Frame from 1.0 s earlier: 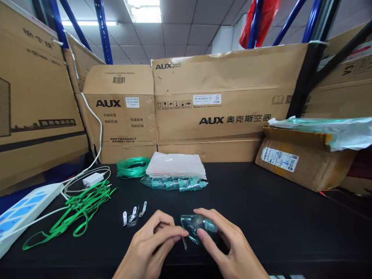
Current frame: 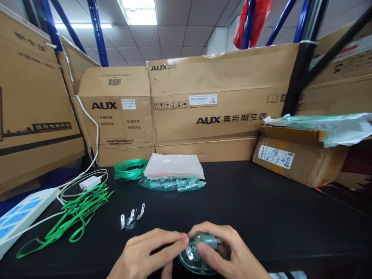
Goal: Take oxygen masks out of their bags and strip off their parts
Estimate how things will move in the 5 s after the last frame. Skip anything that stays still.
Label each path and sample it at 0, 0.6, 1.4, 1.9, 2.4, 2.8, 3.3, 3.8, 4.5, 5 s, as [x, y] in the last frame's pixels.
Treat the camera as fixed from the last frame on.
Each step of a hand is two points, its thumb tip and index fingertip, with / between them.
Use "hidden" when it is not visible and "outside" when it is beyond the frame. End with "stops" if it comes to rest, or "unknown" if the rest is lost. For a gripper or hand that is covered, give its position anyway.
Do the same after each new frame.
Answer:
clear green oxygen mask: [199, 251] [196, 250] [193, 243] [190, 240] [186, 235] [188, 235] [188, 240] [191, 240] [187, 234] [185, 236]
metal nose clip strip: [189, 252] [183, 245] [183, 238] [179, 226] [179, 231] [180, 236] [179, 239] [181, 237] [182, 236] [183, 244]
left hand: [167, 250]/[188, 241] [181, 253]/[189, 238] [179, 242]/[185, 228] [178, 232]/[181, 237] unknown
right hand: [195, 243]/[188, 243] [194, 248]/[186, 240] [194, 246]/[187, 229] [196, 253]/[184, 237] [185, 230]/[184, 224] [182, 243]/[187, 239] [180, 243]/[181, 244] [183, 237]/[184, 238] [184, 238]/[185, 245] [183, 247]/[185, 249]

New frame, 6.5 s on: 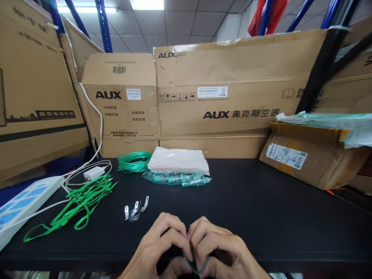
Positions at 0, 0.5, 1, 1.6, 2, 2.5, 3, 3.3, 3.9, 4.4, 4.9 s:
clear green oxygen mask: [195, 260] [192, 250] [193, 258] [190, 262] [192, 262] [192, 261] [197, 239] [197, 244] [191, 233] [189, 235] [190, 238]
metal nose clip strip: [198, 272] [196, 265] [194, 270] [193, 266] [197, 267] [194, 264] [191, 236] [189, 233] [185, 229] [181, 232] [182, 234]
green elastic strap: hidden hidden hidden hidden hidden hidden hidden hidden hidden [89, 199] [93, 175]
left hand: [191, 261]/[191, 259] [190, 251]/[189, 250] [188, 253]/[190, 259] [189, 243]/[190, 235] [189, 242]/[191, 238] [189, 245]/[189, 252] [189, 233]/[188, 239] [189, 232]/[192, 251] [191, 234]/[194, 240] [99, 195]/[97, 193] [93, 164]/[95, 164]
right hand: [193, 268]/outside [190, 263]/[197, 273] [194, 264]/[199, 276] [192, 261]/[200, 273] [193, 260]/[201, 271] [192, 252]/[200, 265] [191, 243]/[187, 223] [193, 251]/[186, 217] [193, 237]/[186, 216] [192, 240]/[185, 216] [192, 243]/[185, 218]

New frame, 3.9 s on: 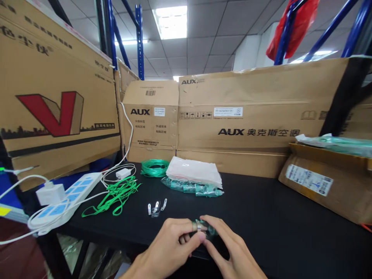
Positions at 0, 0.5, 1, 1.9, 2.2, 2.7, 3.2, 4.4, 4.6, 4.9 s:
clear green oxygen mask: [205, 229] [203, 232] [203, 233] [236, 226] [231, 224] [231, 224] [231, 224] [232, 217] [227, 218] [226, 220]
metal nose clip strip: [199, 227] [196, 230] [197, 231] [226, 223] [225, 221] [225, 221] [225, 221] [227, 214] stops
green elastic strap: hidden [124, 194] [132, 175] [192, 224] [195, 224] [195, 221] [194, 216] [199, 221] [190, 225] [192, 228]
left hand: [204, 233]/[206, 240] [132, 191]/[128, 190] [134, 167]/[132, 167] [198, 224]/[203, 228] [199, 223]/[204, 227] [197, 221]/[200, 223] [192, 214]/[197, 211] [208, 224]/[212, 228] [206, 226]/[210, 228] [209, 231]/[212, 233]
right hand: [205, 238]/[200, 219] [204, 240]/[199, 219] [204, 243]/[199, 220] [233, 231]/[228, 212] [214, 235]/[211, 230] [213, 235]/[209, 226] [222, 231]/[217, 235] [229, 220]/[226, 210] [224, 216]/[225, 212] [223, 220]/[226, 215]

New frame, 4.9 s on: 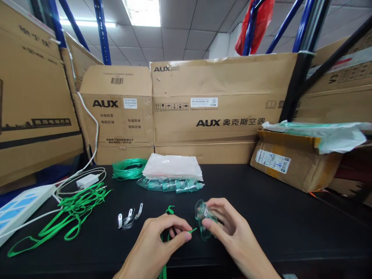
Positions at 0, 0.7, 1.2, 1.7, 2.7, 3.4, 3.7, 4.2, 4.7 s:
clear green oxygen mask: [206, 218] [203, 223] [200, 224] [195, 220] [191, 229] [192, 228] [195, 227] [198, 228] [220, 207]
metal nose clip strip: [206, 212] [202, 217] [196, 216] [191, 214] hidden hidden hidden hidden hidden
green elastic strap: [170, 232] [169, 238] [169, 239] [170, 237] [181, 238] [178, 248] [175, 248] [175, 255] [185, 223]
left hand: [189, 232]/[192, 233] [192, 239]/[197, 238] [192, 237]/[198, 242] [191, 237]/[191, 229] [178, 238]/[185, 233] [186, 237]/[194, 214] [184, 247]/[188, 208] [168, 218]/[170, 222] [153, 202]/[158, 194]
right hand: [203, 218]/[206, 210] [198, 231]/[203, 214] [197, 239]/[196, 216] [201, 232]/[196, 236] [207, 224]/[205, 231] [197, 238]/[194, 204] [196, 234]/[189, 212] [202, 241]/[192, 211] [216, 215]/[225, 205]

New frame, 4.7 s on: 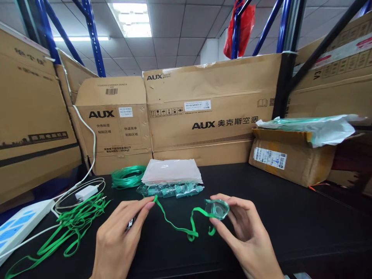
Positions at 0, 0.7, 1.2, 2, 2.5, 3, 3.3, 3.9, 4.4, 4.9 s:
clear green oxygen mask: [217, 209] [192, 232] [196, 232] [195, 242] [195, 240] [191, 247] [195, 253] [195, 252] [193, 255] [190, 251]
metal nose clip strip: hidden hidden hidden hidden hidden hidden hidden [202, 259] [197, 256] [195, 257]
green elastic strap: [183, 229] [182, 239] [184, 239] [178, 245] [179, 247] [177, 230] [181, 227] [180, 243] [178, 251] [176, 244]
left hand: [150, 209]/[155, 201] [173, 224]/[181, 222] [180, 226]/[182, 227] [178, 227]/[181, 231] [178, 229]/[182, 233] [181, 233]/[185, 235] [185, 239]/[191, 240] [179, 239]/[190, 234] [184, 245]/[187, 241] [177, 245]/[185, 243]
right hand: [214, 217]/[222, 206] [199, 242]/[189, 226] [199, 242]/[191, 223] [192, 259]/[187, 230] [193, 255]/[189, 228] [194, 270]/[192, 238] [196, 241]/[189, 236] [201, 235]/[197, 243] [198, 239]/[194, 248] [200, 240]/[196, 246]

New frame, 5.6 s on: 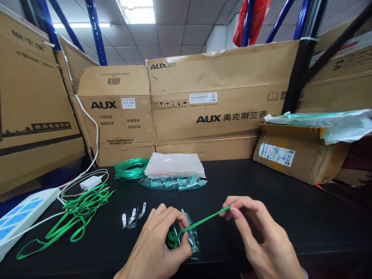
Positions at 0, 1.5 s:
clear green oxygen mask: [188, 236] [206, 216]
green elastic strap: [181, 232] [194, 223]
left hand: [178, 231]/[185, 230] [193, 241]/[192, 212]
right hand: [230, 211]/[228, 212] [205, 222]/[204, 203]

